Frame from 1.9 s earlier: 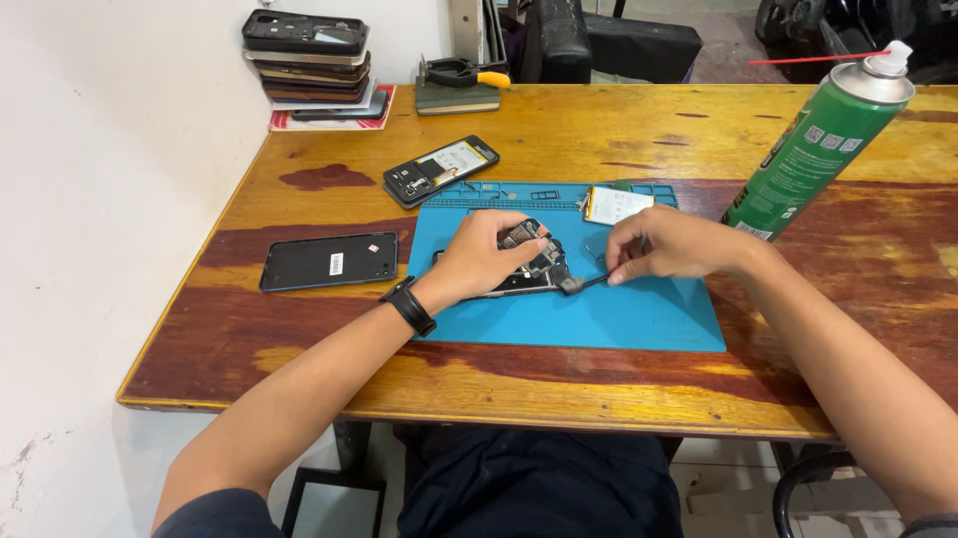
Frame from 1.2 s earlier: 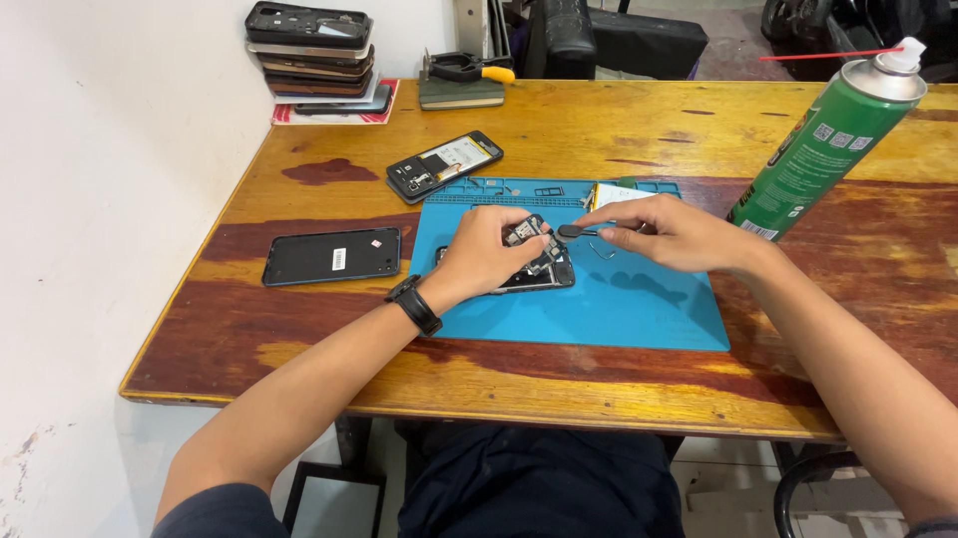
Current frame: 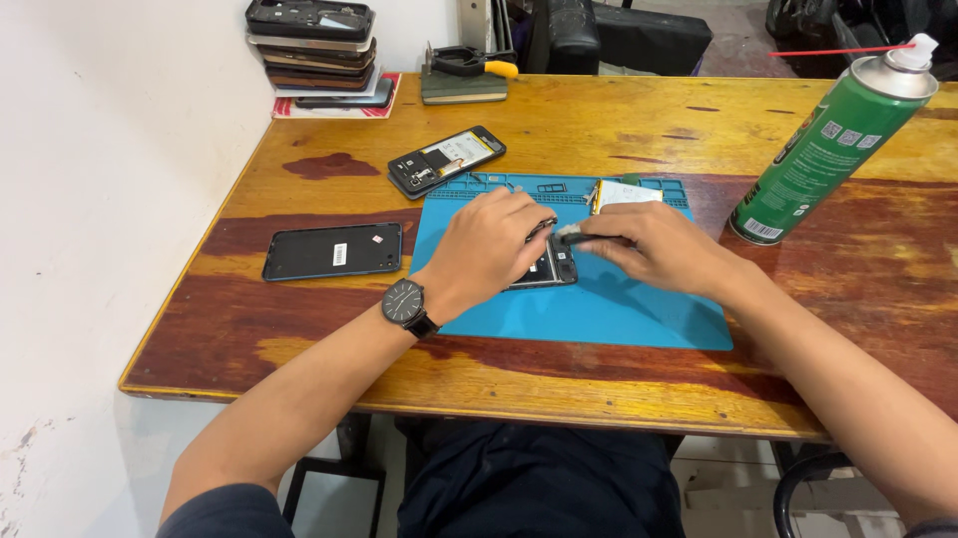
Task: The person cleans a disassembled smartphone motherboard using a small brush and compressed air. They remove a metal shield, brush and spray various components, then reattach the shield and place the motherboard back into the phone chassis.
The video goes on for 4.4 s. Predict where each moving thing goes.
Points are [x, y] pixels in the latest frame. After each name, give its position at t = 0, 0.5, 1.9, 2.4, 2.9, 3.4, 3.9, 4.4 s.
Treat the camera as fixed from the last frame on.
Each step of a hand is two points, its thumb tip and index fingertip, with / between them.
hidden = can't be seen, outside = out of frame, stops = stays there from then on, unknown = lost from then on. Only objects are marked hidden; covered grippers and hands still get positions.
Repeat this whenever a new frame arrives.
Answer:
smartphone motherboard: [537, 230] [537, 229] [543, 232] [542, 217] [556, 223] [556, 227] [551, 215] [549, 226]
small black-handled brush: [593, 238] [584, 243] [613, 205] [607, 229] [614, 236] [617, 236] [598, 241] [603, 238]
left hand: [547, 237]/[547, 222] [549, 235]/[549, 221] [557, 241]/[560, 226] [561, 221]/[563, 201] [565, 230]/[572, 212] [568, 232]/[574, 215] [558, 218]/[559, 200] [564, 229]/[568, 209]
right hand: [587, 253]/[578, 232] [576, 254]/[572, 235] [592, 211]/[594, 196] [582, 240]/[587, 206] [586, 243]/[589, 194] [583, 244]/[612, 209] [577, 253]/[594, 227] [581, 247]/[601, 223]

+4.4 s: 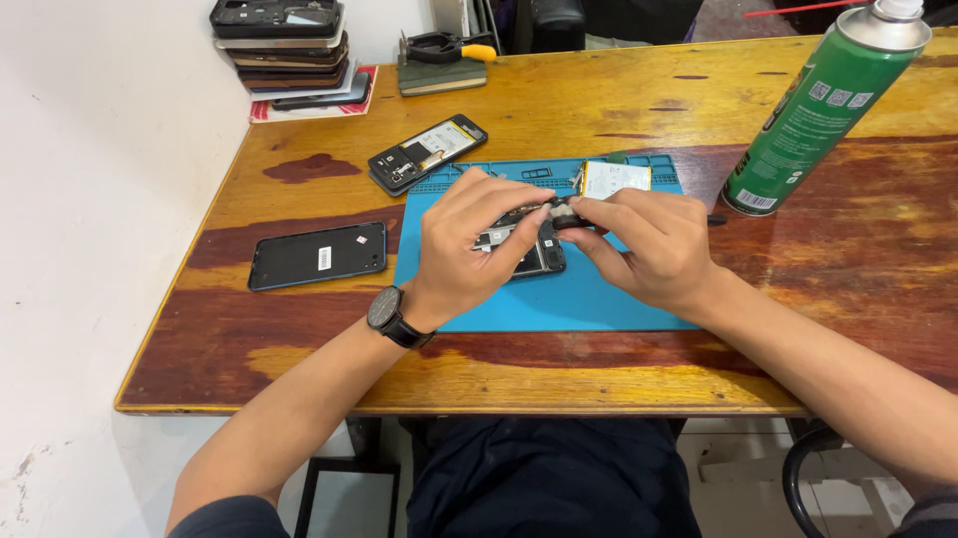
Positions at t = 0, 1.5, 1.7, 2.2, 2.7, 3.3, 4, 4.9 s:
right hand: [562, 233]/[580, 206] [560, 236]/[584, 208] [562, 235]/[590, 214] [562, 237]/[589, 219] [563, 235]/[589, 215] [564, 230]/[595, 215] [566, 229]/[597, 215] [562, 233]/[598, 224]

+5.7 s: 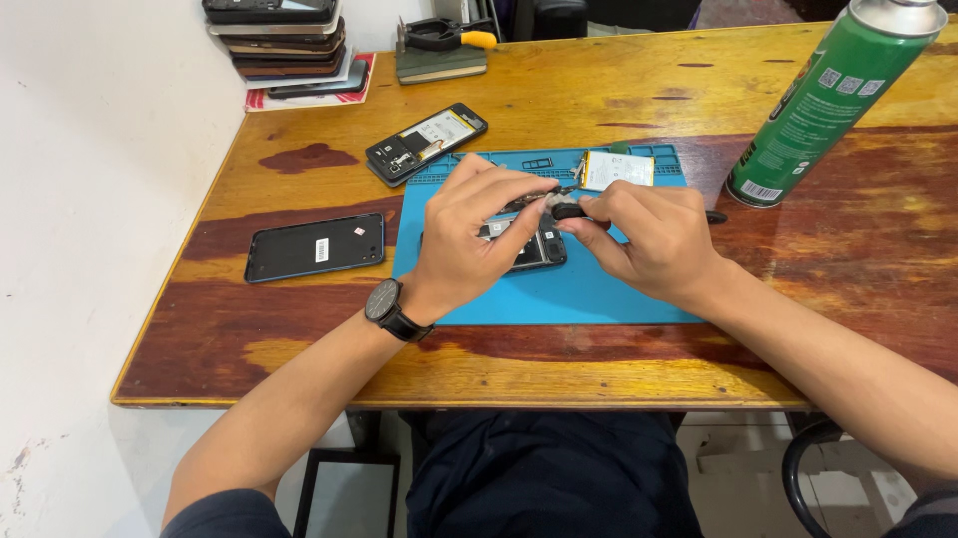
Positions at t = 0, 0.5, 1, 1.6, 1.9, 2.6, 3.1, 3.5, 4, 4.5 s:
smartphone motherboard: [525, 200] [528, 200] [526, 199] [519, 176] [521, 176] [561, 208] stops
small black-handled brush: [578, 211] [592, 194] [579, 210] [620, 167] [601, 185] [627, 237] [623, 238] stops
left hand: [541, 208]/[547, 181] [542, 209]/[546, 186] [540, 208]/[547, 182] [517, 168]/[525, 149] [519, 167]/[528, 155] [551, 218]/[560, 182] [548, 213]/[559, 180] stops
right hand: [562, 227]/[598, 218] [575, 206]/[610, 198] [565, 221]/[596, 213] [596, 171]/[622, 163] [576, 195]/[602, 183] [567, 237]/[607, 174] [565, 239]/[600, 175] [561, 239]/[599, 178] stops

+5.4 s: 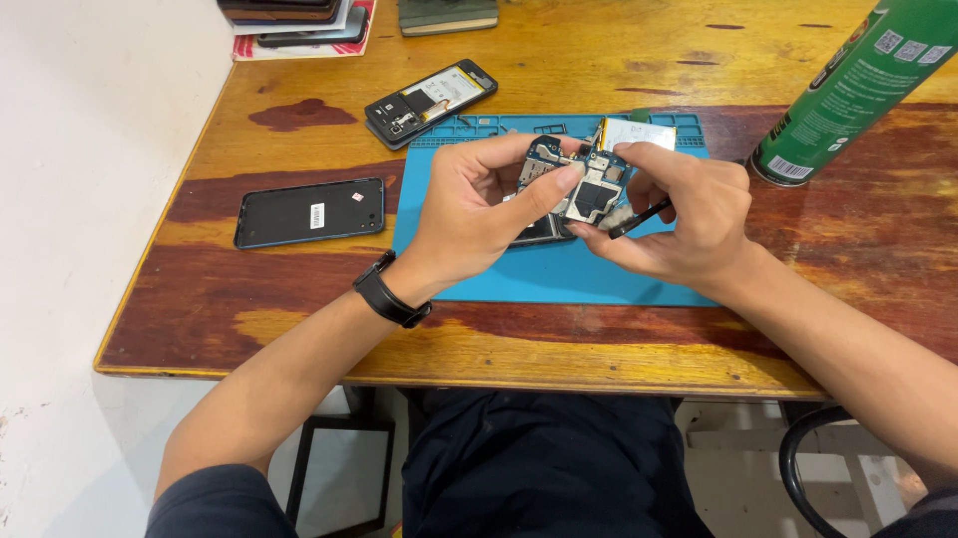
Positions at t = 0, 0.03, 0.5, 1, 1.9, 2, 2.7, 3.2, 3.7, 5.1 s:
smartphone motherboard: [573, 181] [573, 181] [574, 179] [576, 173] [512, 123] [482, 112] [489, 130] [506, 137] [511, 142] [542, 142]
small black-handled brush: [641, 217] [641, 217] [640, 215] [639, 213] [635, 208] [628, 208] [625, 208] [695, 339] [681, 331] [562, 117]
left hand: [565, 181]/[580, 148] [566, 182]/[579, 149] [566, 181]/[581, 145] [571, 177]/[562, 106] [450, 111]/[532, 105] [407, 94]/[513, 88] [417, 110]/[508, 112] [435, 123]/[536, 121] [439, 128]/[540, 124] [497, 134]/[562, 154]
right hand: [576, 217]/[622, 150] [575, 217]/[622, 150] [576, 216]/[622, 147] [577, 209]/[625, 144] [577, 224]/[622, 142] [573, 231]/[613, 147] [586, 223]/[609, 160] [683, 503]/[689, 464] [720, 513]/[738, 469] [553, 121]/[581, 120]

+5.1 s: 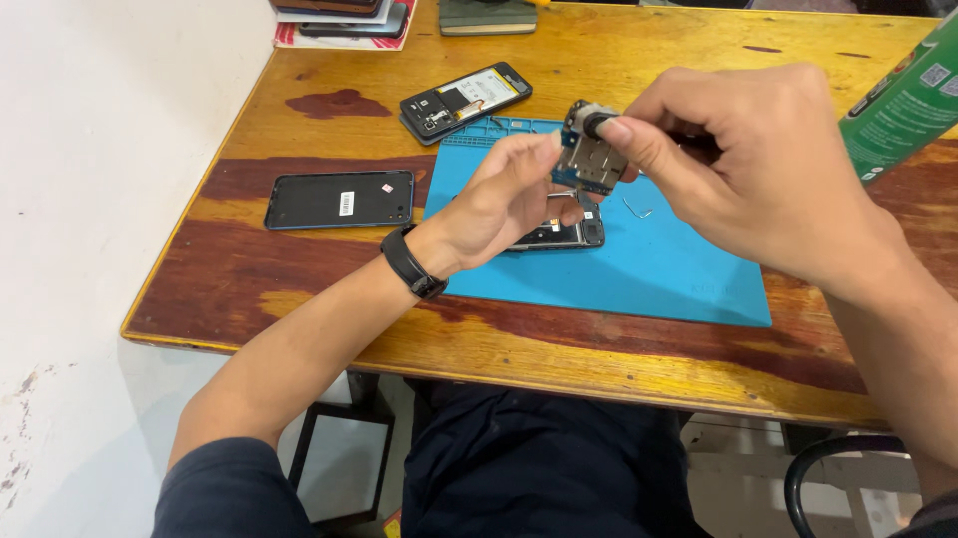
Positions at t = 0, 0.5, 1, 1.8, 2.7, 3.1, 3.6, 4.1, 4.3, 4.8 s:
smartphone motherboard: [590, 152] [580, 156] [581, 164] [589, 139] [605, 149] [618, 151] [565, 183] [554, 186] [557, 187] [567, 149]
small black-handled brush: [617, 129] [632, 131] [637, 141] [646, 136] [652, 129] [674, 129] [674, 174] [637, 181] [619, 195] [650, 165]
left hand: [549, 140]/[605, 165] [531, 137]/[603, 148] [525, 146]/[599, 167] [541, 141]/[565, 119] [559, 154]/[582, 119] [581, 163]/[588, 139] [559, 226]/[577, 116] [555, 218]/[564, 143] [557, 223]/[569, 149] [562, 141]/[576, 124]
right hand: [609, 132]/[634, 133] [618, 129]/[647, 138] [616, 145]/[644, 150] [620, 139]/[646, 142] [623, 127]/[651, 138] [621, 129]/[658, 133] [668, 195]/[670, 175] [650, 196]/[628, 175] [617, 206]/[605, 179] [670, 180]/[642, 151]

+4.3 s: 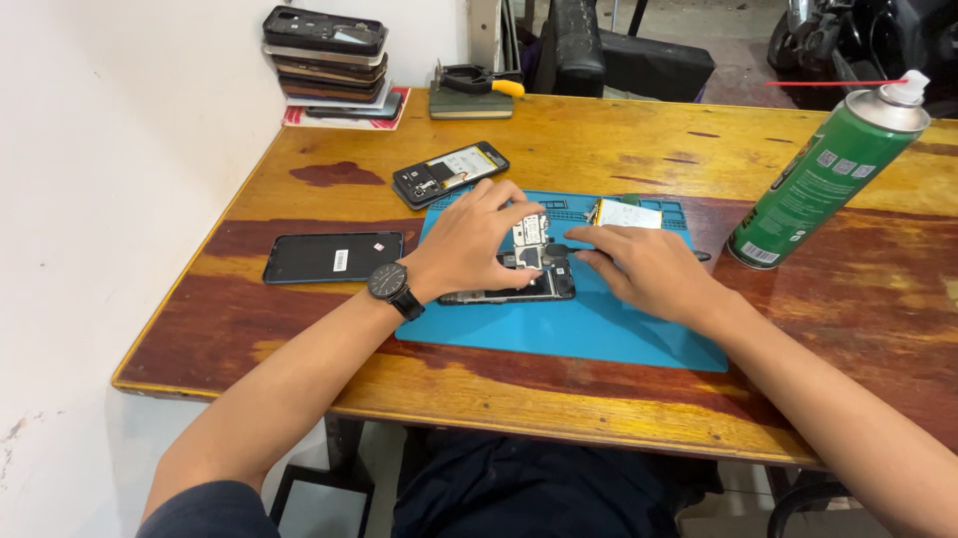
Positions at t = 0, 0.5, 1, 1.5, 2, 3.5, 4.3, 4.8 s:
smartphone motherboard: [530, 245] [537, 213] [535, 219] [542, 224] [542, 222] [573, 237] [560, 234] [571, 242]
small black-handled brush: [582, 251] [609, 226] stops
thin metal shield piece: [602, 260] [602, 260] [602, 260] hidden hidden [581, 239] stops
left hand: [531, 276]/[539, 213] [532, 206]/[544, 192] [538, 217]/[545, 223] [520, 189]/[536, 215] [513, 179]/[523, 193] [564, 253]/[570, 225] [550, 257]/[569, 229] [569, 252]/[572, 225]
right hand: [583, 261]/[571, 238] [628, 239]/[603, 214] [618, 278]/[609, 260] [614, 280]/[612, 269] [613, 287]/[614, 278] [584, 247]/[575, 248] [594, 248]/[585, 255] [592, 247]/[586, 255]

